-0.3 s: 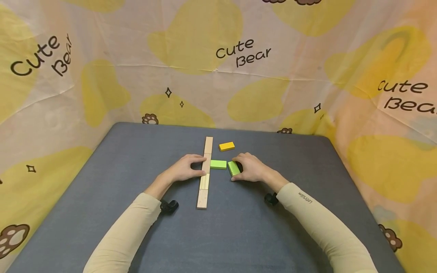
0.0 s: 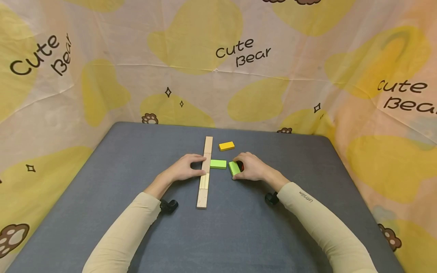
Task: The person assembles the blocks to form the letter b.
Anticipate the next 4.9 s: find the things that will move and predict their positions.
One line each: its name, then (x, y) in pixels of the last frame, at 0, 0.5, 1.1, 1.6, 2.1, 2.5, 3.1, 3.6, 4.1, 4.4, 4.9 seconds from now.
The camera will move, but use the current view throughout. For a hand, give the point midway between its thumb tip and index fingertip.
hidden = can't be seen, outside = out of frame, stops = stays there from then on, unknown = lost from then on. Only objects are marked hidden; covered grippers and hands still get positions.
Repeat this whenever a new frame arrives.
red block: (242, 166) hidden hidden (247, 163) (247, 162) (248, 163) (245, 169) (242, 184) stops
right hand: (230, 170) (229, 170) (229, 171) (240, 164) (243, 164) (243, 163) (240, 170) (237, 184) stops

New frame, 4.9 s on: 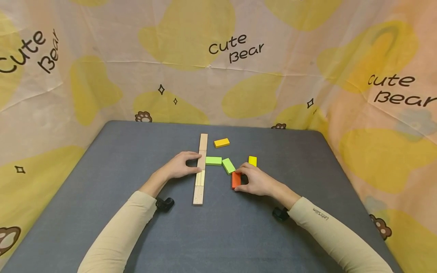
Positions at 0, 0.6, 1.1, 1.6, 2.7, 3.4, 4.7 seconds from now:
yellow block: (253, 162) (253, 162) (253, 164) (252, 162) (253, 174) (242, 183) (231, 198)
right hand: (232, 182) (235, 177) (247, 165) (250, 164) (249, 175) (238, 185) (228, 200)

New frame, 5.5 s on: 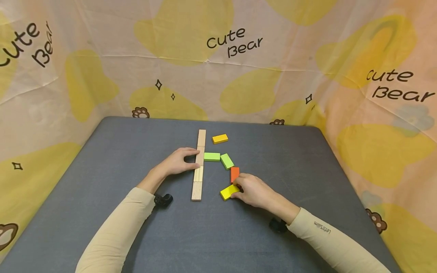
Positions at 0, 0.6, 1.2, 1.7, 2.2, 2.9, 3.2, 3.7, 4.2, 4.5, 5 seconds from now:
orange-yellow block: (220, 139) (220, 139) (220, 139) (220, 139) (219, 139) (219, 138) (219, 139) (220, 139) (223, 142) (223, 145) (221, 155)
right hand: (230, 194) (231, 190) (231, 162) (226, 144) (221, 136) (219, 139) (219, 139) (221, 140) (224, 142) (225, 146) (224, 157)

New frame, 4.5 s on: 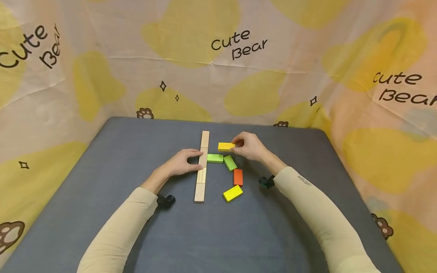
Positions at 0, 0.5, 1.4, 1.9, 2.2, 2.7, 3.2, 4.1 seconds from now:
orange-yellow block: (227, 146) (225, 157) (219, 179) (216, 189) (215, 193) stops
right hand: (229, 148) (227, 158) (221, 181) (219, 191) (217, 194) (216, 197) (216, 199) unknown

